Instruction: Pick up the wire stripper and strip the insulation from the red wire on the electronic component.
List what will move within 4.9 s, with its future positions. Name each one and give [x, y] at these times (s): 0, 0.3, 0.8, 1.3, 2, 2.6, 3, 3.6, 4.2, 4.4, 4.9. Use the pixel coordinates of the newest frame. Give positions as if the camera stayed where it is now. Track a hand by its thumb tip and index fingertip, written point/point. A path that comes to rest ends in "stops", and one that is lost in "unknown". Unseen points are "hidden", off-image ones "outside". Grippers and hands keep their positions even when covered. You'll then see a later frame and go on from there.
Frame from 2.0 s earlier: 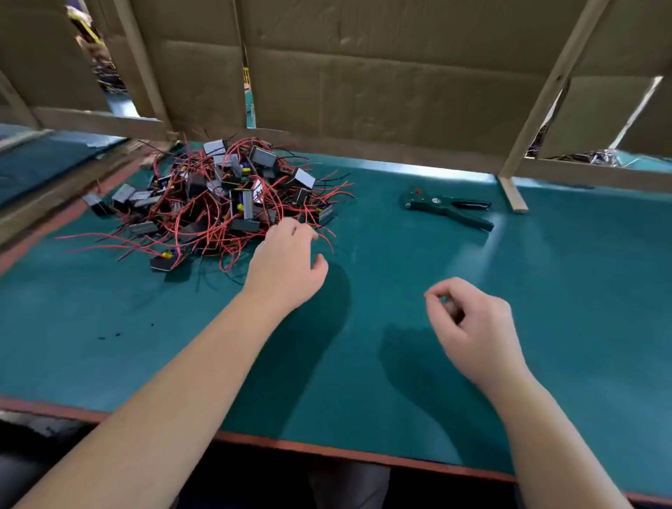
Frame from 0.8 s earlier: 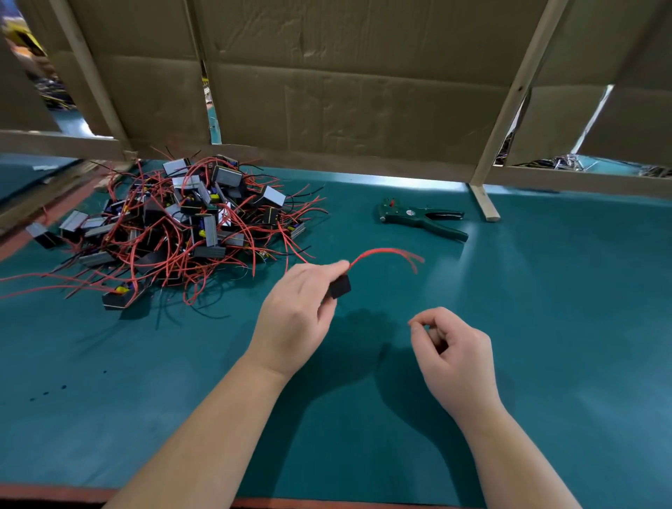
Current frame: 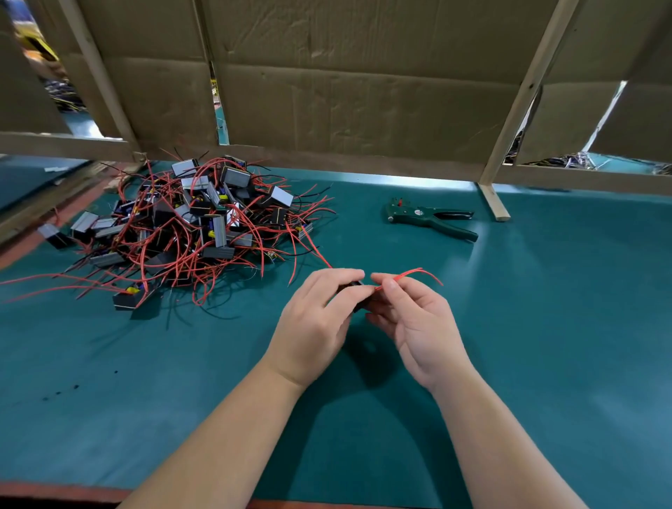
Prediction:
green wire stripper: [425, 217] [425, 217] [425, 217] [425, 217] [425, 217] [425, 217] [425, 217] [425, 217] [425, 206] [442, 228] [395, 276]
black electronic component with red wires: [360, 296] [386, 281] [363, 291] [358, 301] [322, 311] [331, 330] [326, 324] [304, 303] [302, 306] [300, 292] [306, 278]
left hand: [341, 295]/[362, 281] [349, 293]/[348, 288] [331, 274]/[336, 265] [333, 282]/[347, 281] [333, 282]/[341, 283] [353, 299]/[359, 303] [347, 290]/[343, 299] [317, 275]/[324, 273] [306, 266]/[317, 264] [316, 238]/[331, 243] [326, 239]/[333, 228]
right hand: [384, 279]/[370, 278] [422, 276]/[408, 271] [396, 291]/[382, 282] [386, 288]/[372, 293] [412, 294]/[409, 280] [360, 297]/[361, 303] [381, 292]/[381, 297] [420, 228]/[443, 198] [432, 217]/[430, 237] [459, 227]/[403, 247] [418, 263]/[351, 303]

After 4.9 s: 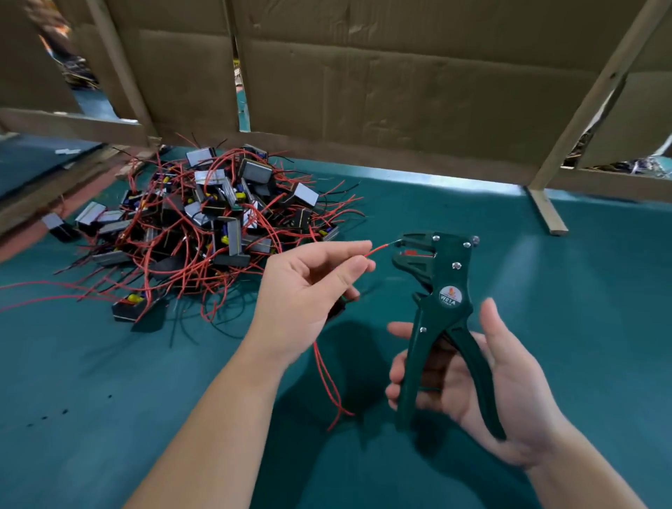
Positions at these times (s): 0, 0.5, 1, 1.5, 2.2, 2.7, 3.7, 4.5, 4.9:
green wire stripper: [446, 313] [434, 324] [429, 327] [428, 329] [427, 332] [434, 320] [451, 308] [459, 301] [469, 297]
black electronic component with red wires: [335, 307] hidden hidden hidden hidden hidden [333, 345] [344, 346] [366, 359]
left hand: [362, 260]/[372, 247] [365, 263]/[372, 261] [363, 267]/[370, 266] [360, 267]/[366, 267] [362, 269]/[367, 271] [348, 276]/[353, 278] [358, 273]/[358, 283] [368, 282]/[364, 273] [400, 323]/[397, 317]
right hand: [478, 299]/[386, 338] [464, 316]/[380, 366] [455, 326]/[379, 369] [442, 334]/[377, 364] [443, 340]/[385, 383] [429, 350]/[386, 366] [449, 349]/[392, 326] [440, 345]/[403, 312] [443, 337]/[403, 299]

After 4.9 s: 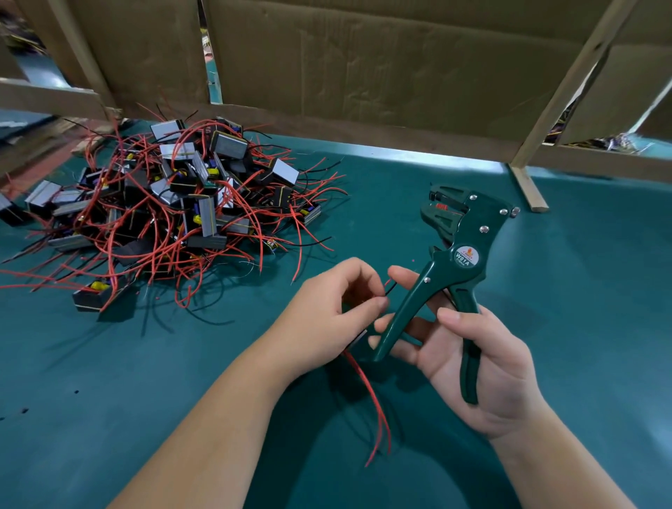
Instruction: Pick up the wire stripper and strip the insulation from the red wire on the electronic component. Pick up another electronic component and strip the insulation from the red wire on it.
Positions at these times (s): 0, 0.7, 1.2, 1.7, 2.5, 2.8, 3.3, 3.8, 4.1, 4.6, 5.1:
green wire stripper: [458, 273] [456, 271] [436, 292] [425, 307] [421, 314] [417, 317] [444, 286] [399, 311] [408, 303] [542, 262] [602, 219]
black electronic component with red wires: [353, 340] hidden hidden hidden hidden hidden [322, 293] [353, 303] [366, 297] hidden hidden
black electronic component with red wires: [202, 216] [202, 216] [202, 216] [202, 216] [202, 216] [202, 216] [202, 216] [202, 216] [202, 216] [202, 216] [206, 234]
left hand: [387, 302]/[384, 296] [385, 284]/[389, 291] [355, 247]/[362, 255] [350, 249]/[356, 254] [346, 249]/[354, 256] [343, 255]/[347, 259] [331, 255]/[327, 218] [355, 261]/[375, 267] [359, 263]/[378, 237] [222, 236]/[167, 190] [219, 223]/[208, 211]
right hand: [432, 315]/[390, 278] [434, 315]/[391, 279] [427, 344]/[387, 326] [417, 362]/[383, 344] [403, 373]/[383, 357] [404, 368]/[382, 359] [425, 313]/[391, 316] [403, 357]/[340, 338] [413, 352]/[354, 324] [517, 264]/[508, 267] [614, 209]/[548, 224]

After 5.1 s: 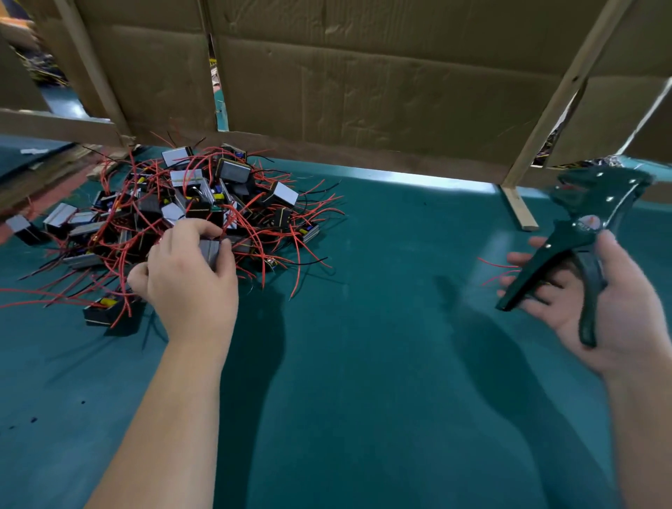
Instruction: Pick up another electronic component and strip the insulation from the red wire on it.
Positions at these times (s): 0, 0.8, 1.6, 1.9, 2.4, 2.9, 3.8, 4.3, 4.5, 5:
green wire stripper: [579, 238] [454, 287] [469, 297] [462, 297] [465, 307] [438, 306] [464, 300] [447, 303] [428, 320] [454, 309]
black electronic component with red wires: [209, 253] [211, 278] [226, 267] [294, 250] [331, 271] [374, 291] [391, 291] [384, 285] [353, 296] [310, 316]
left hand: [221, 243]/[212, 232] [404, 307]/[377, 305] [239, 271]/[220, 253] [325, 252]/[295, 230] [335, 259]/[336, 273] [365, 283]/[355, 267] [380, 290]/[386, 251] [377, 281]/[392, 266] [316, 245]/[353, 255] [323, 252]/[343, 258]
right hand: [589, 230]/[530, 243] [428, 282]/[404, 277] [439, 308]/[414, 301] [449, 296]/[425, 299] [412, 339]/[398, 318] [414, 340]/[367, 311] [434, 293]/[373, 291] [430, 320]/[367, 293] [404, 349]/[345, 321] [438, 337]/[387, 329]

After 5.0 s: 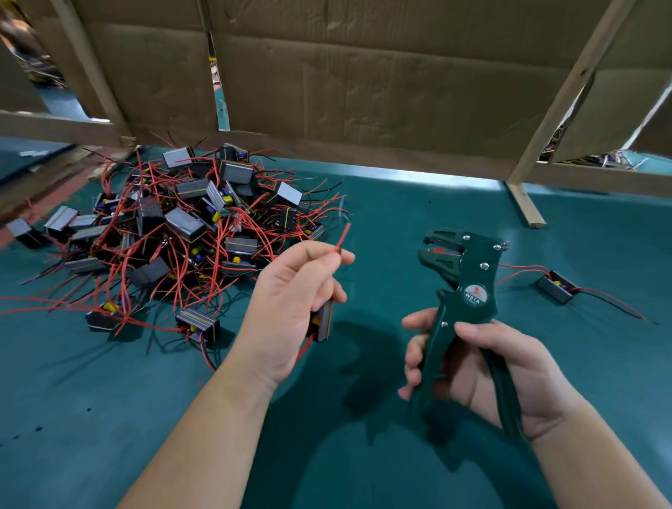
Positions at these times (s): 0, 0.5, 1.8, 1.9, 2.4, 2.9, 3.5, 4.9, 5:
green wire stripper: [468, 311] [470, 307] [437, 332] stops
left hand: [331, 253]/[353, 259] [382, 317]/[393, 333] [361, 268]/[367, 265] [361, 268]/[366, 265] [361, 271]/[369, 270] [359, 275]/[367, 274] [361, 274]/[368, 274] [360, 275]/[367, 280] [360, 276]/[366, 281]
right hand: [454, 340]/[399, 331] [442, 324]/[380, 302] [412, 372]/[379, 369] [411, 374]/[381, 374] [405, 371]/[383, 378] [407, 372]/[382, 379] [402, 368]/[386, 380] [420, 357]/[391, 380] [419, 357]/[393, 380]

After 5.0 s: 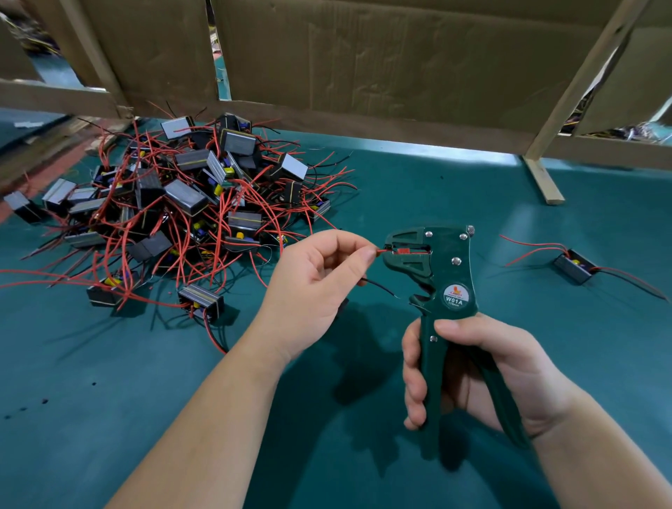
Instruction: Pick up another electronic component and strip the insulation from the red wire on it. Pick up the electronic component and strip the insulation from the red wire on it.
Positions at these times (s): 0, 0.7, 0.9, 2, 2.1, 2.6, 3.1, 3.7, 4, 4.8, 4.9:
green wire stripper: [452, 314] [474, 286] [478, 284] [543, 263] [537, 264] [528, 266] [524, 266] [501, 271] [487, 278] [459, 292] [457, 296]
black electronic component with red wires: hidden [326, 307] [341, 292] hidden hidden hidden hidden [552, 264] stops
black electronic component with red wires: [201, 302] [201, 302] [201, 302] [201, 302] [201, 302] [219, 290] [360, 256] hidden hidden hidden hidden
left hand: [370, 251]/[376, 256] [341, 244]/[348, 239] [324, 227]/[326, 224] [298, 286]/[320, 225] [287, 292]/[279, 248] [289, 297]/[298, 248] [378, 277]/[370, 245] [379, 287]/[382, 271] [368, 256]/[371, 264] [380, 266]/[377, 279] [366, 252]/[365, 266]
right hand: [434, 336]/[404, 359] [464, 291]/[428, 311] [469, 305]/[414, 298] [504, 269]/[506, 254] [499, 272]/[498, 255] [495, 274]/[487, 260] [497, 275]/[460, 258] [481, 283]/[424, 270] [479, 300]/[413, 280] [428, 328]/[385, 284] [433, 331]/[379, 295]

